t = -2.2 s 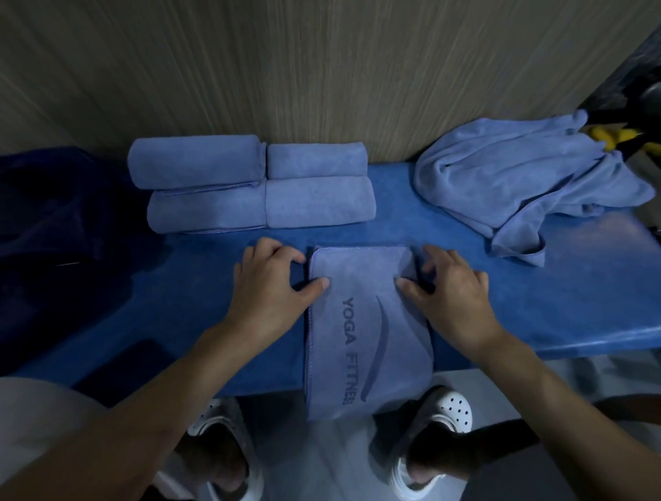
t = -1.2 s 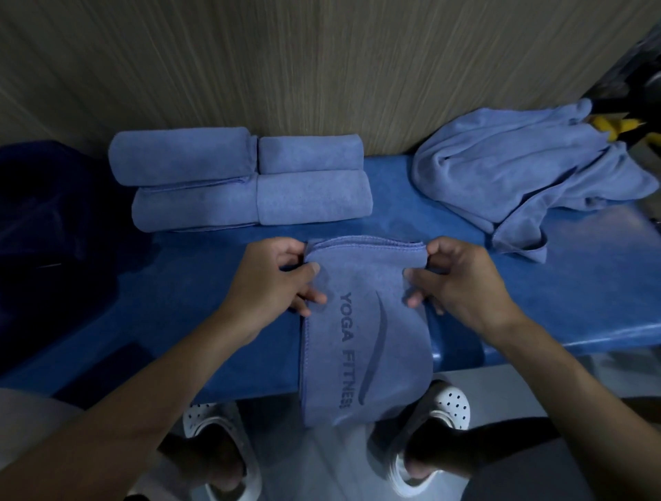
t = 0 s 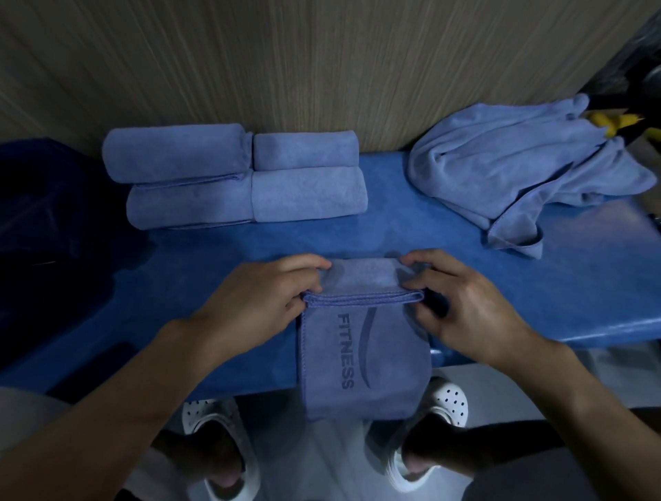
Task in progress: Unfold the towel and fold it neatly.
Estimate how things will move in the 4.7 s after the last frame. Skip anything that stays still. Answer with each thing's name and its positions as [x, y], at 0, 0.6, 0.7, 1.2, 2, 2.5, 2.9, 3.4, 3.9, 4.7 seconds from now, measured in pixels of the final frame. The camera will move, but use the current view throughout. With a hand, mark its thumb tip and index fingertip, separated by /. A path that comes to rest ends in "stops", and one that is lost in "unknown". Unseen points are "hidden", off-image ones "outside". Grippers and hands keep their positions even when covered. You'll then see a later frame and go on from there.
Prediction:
blue towel with YOGA FITNESS print: [365, 333] [364, 332] [364, 333] [365, 330] [363, 309] [362, 318] [362, 319] [356, 279] [358, 291] [360, 306]
left hand: [295, 306]/[309, 302] [329, 298]/[315, 251] [328, 301]/[312, 261] [328, 303]/[317, 267] [309, 267]/[319, 253] [332, 296]/[326, 279] [335, 310]/[320, 279] [311, 281]/[312, 258] [337, 295]/[312, 291] [336, 343]/[353, 284]
right hand: [408, 302]/[404, 289] [399, 301]/[404, 247] [398, 303]/[409, 237] [393, 313]/[409, 283] [395, 273]/[402, 254] [395, 289]/[409, 282] [392, 303]/[391, 252] [389, 281]/[395, 255] [372, 298]/[399, 291] [379, 346]/[367, 278]

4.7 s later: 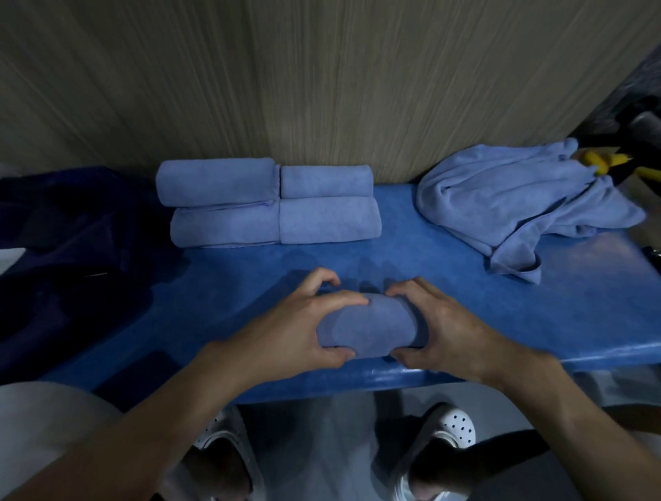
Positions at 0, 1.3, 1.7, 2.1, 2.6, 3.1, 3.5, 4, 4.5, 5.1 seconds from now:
blue towel with YOGA FITNESS print: [372, 325] [332, 190] [313, 182] stops
plain blue towel: [496, 196] [496, 196] [496, 196] [496, 196] [518, 205] [507, 229] [465, 281] [456, 286] [367, 309] [373, 318]
left hand: [354, 354]/[370, 300] [304, 191]/[311, 158] [392, 171]/[389, 170] [469, 244]/[469, 217] [492, 202]/[493, 206] [526, 258]/[520, 262] [467, 254]/[463, 233] [468, 239]/[454, 242] [302, 258]/[287, 269] [302, 280]/[282, 301]
right hand: [392, 358]/[382, 296] [342, 192]/[349, 162] [454, 202]/[462, 213] [530, 263]/[539, 267] [621, 258]/[629, 262] [535, 280]/[523, 255] [551, 313]/[524, 297] [518, 285]/[517, 248] [430, 341]/[432, 302] [440, 384]/[452, 404]

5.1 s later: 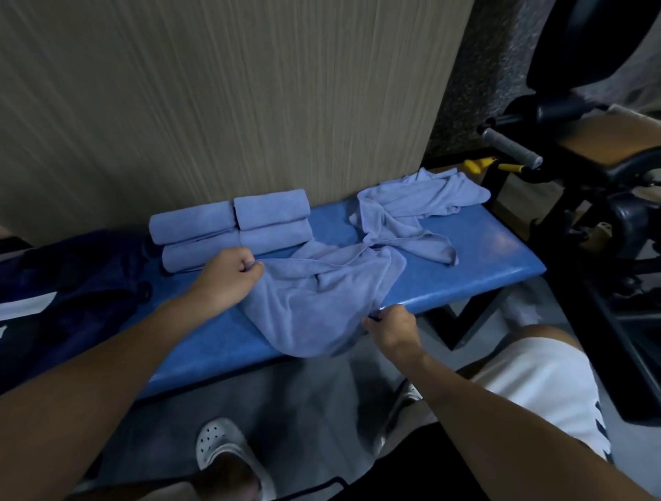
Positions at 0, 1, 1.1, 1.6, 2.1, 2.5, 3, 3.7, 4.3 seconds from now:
plain blue towel: [322, 297] [277, 253] [274, 252] [264, 243] [305, 216] [325, 214] [355, 222] [342, 161] [335, 299]
left hand: [257, 264]/[245, 275] [165, 139]/[167, 160] [159, 136]/[161, 157] [153, 124]/[155, 154] [175, 108]/[173, 123] [196, 98]/[181, 112] [227, 118]/[219, 117] [205, 76]/[201, 56] [265, 298]/[265, 315]
right hand: [366, 320]/[374, 330] [363, 201]/[365, 210] [362, 205]/[359, 212] [362, 199]/[365, 211] [415, 132]/[423, 127] [457, 147]/[454, 117] [494, 150]/[520, 169] [499, 107]/[498, 109] [421, 317]/[424, 316]

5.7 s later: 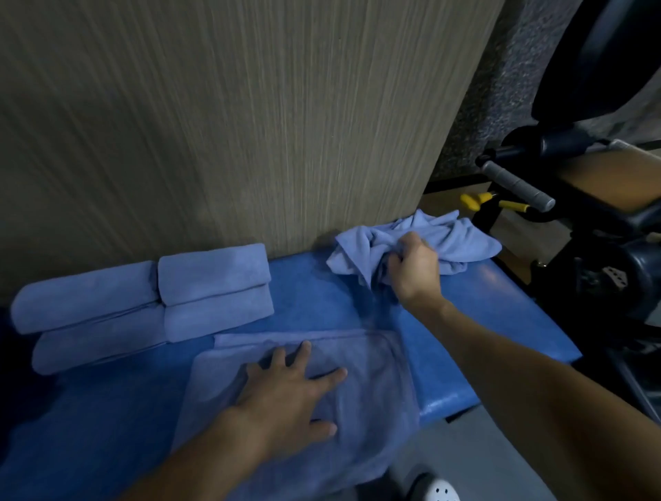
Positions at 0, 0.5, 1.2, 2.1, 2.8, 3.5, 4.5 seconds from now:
plain blue towel: [325, 408] [329, 418] [336, 427] [334, 426] [347, 427] [382, 499] outside
left hand: [337, 423]/[348, 362] [337, 424]/[348, 365] [348, 391]/[347, 339] [271, 367]/[265, 367] [270, 373]/[269, 378] [219, 348]/[207, 362] [164, 229]/[170, 229]
right hand: [399, 258]/[395, 255] [399, 297]/[378, 264] [406, 341]/[415, 345] [427, 353]/[438, 362] [444, 348]/[451, 361] [533, 324]/[531, 339] outside

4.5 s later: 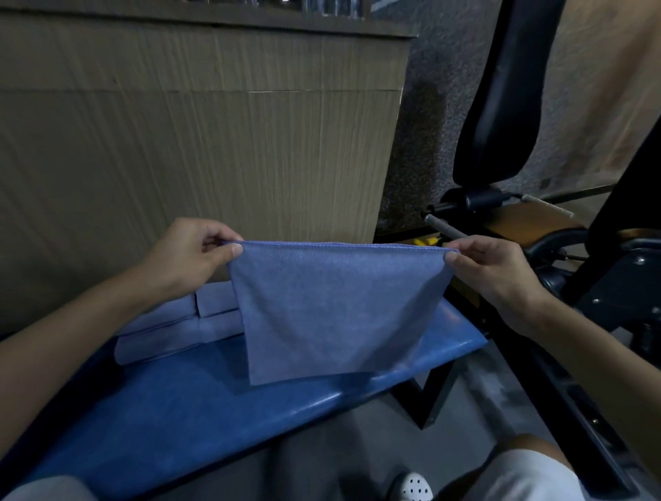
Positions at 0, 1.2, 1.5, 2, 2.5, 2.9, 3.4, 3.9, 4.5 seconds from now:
plain blue towel: [336, 310] [358, 306] [351, 352] [353, 338] stops
left hand: [237, 248]/[246, 245] [269, 310]/[270, 309] [269, 380]/[270, 382] [290, 312]/[290, 315] [291, 312]/[288, 321] [293, 318]/[286, 316] [322, 340]/[321, 317] [334, 345]/[333, 322] [346, 350]/[345, 324]
right hand: [444, 252]/[440, 254] [447, 307]/[445, 309] [442, 373]/[443, 380] [417, 318]/[417, 325] [407, 316]/[408, 321] [403, 319]/[409, 318] [377, 330]/[378, 317] [347, 340]/[345, 327] [363, 339]/[367, 329]

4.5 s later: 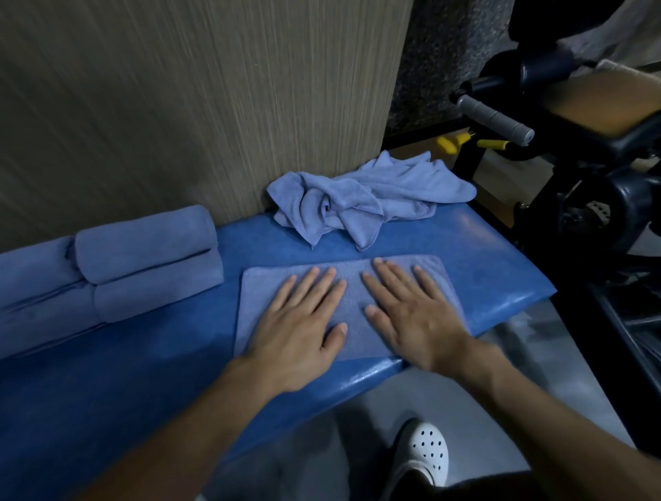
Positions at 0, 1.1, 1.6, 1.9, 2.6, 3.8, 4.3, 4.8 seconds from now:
plain blue towel: [351, 309] [303, 353] [288, 357] [280, 367] [313, 356] [313, 357] [313, 367] [311, 369]
left hand: [342, 322]/[339, 277] [296, 328]/[297, 284] [283, 346]/[291, 293] [277, 363]/[296, 311] [291, 293]/[265, 294] [284, 301]/[285, 289] [279, 326]/[276, 322] [291, 327]/[279, 328]
right hand: [369, 302]/[373, 280] [332, 338]/[334, 313] [303, 326]/[313, 295] [303, 355]/[318, 328] [354, 296]/[376, 302] [361, 293]/[368, 284] [368, 317]/[355, 306] [365, 320]/[370, 326]

